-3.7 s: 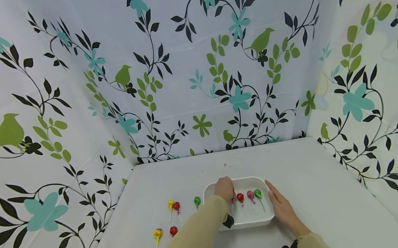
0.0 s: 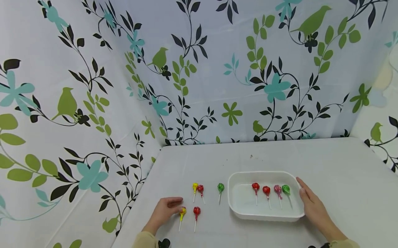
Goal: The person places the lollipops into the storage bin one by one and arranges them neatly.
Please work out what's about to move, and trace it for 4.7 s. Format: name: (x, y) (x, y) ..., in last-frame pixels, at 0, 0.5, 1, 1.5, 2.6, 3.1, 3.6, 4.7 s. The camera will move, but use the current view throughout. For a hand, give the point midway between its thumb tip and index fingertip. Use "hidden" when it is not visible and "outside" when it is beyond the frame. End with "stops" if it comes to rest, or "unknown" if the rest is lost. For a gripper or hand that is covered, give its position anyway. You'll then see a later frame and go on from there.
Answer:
yellow lollipop: (182, 214) (183, 212) (183, 212) (180, 198) (221, 170) (244, 172) (253, 179) (247, 193)
left hand: (181, 204) (183, 209) (184, 209) (180, 194) (219, 167) (242, 170) (251, 178) (245, 188)

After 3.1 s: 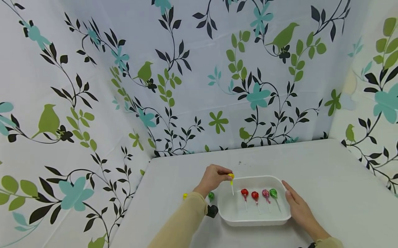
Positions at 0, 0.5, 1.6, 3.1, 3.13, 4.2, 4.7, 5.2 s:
yellow lollipop: (231, 178) (241, 185) (236, 198) (234, 195) stops
left hand: (229, 176) (239, 183) (233, 194) (209, 161) (206, 160) (165, 197) (183, 212) (187, 219)

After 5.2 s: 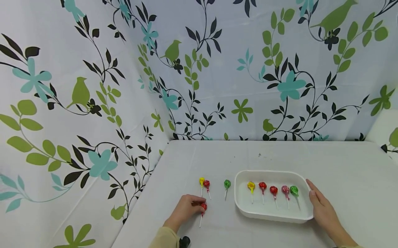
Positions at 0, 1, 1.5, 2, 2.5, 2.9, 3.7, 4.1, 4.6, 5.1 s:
red lollipop: (203, 208) (204, 189) (225, 168) (249, 171) (280, 185) (284, 195) (284, 204) (284, 204) (283, 201) (283, 201)
left hand: (203, 205) (202, 187) (223, 166) (247, 169) (277, 183) (282, 191) (281, 199) (281, 198) (282, 181) (253, 153)

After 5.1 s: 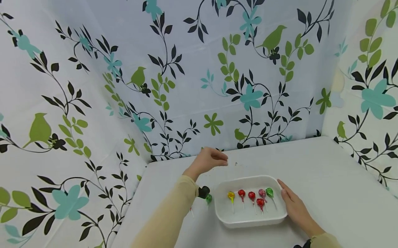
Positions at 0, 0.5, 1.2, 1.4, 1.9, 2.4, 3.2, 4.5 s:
yellow lollipop: (183, 200) (183, 200) (183, 200) (183, 200) (183, 199) (182, 199) (188, 178) (248, 192)
left hand: (224, 162) (179, 160) (177, 188) (179, 191) (182, 197) (181, 197) (186, 176) (246, 191)

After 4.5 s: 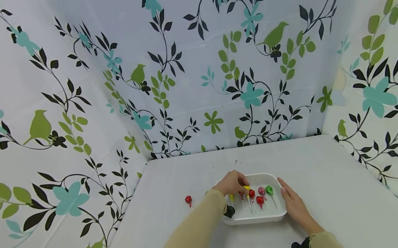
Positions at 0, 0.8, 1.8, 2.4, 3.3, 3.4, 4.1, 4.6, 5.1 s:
yellow lollipop: (247, 190) (250, 199) (247, 201) stops
left hand: (245, 190) (246, 201) (245, 201) (235, 175) (180, 159) (176, 163) (178, 191) (188, 196) (188, 193)

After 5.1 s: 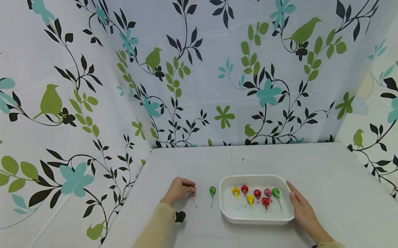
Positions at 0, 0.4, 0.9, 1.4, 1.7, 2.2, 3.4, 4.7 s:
red lollipop: (193, 192) (191, 157) (210, 161) (237, 181) (236, 188) (232, 200) hidden (230, 202)
left hand: (193, 186) (190, 154) (210, 157) (236, 175) (236, 183) (233, 197) (232, 203) (199, 148)

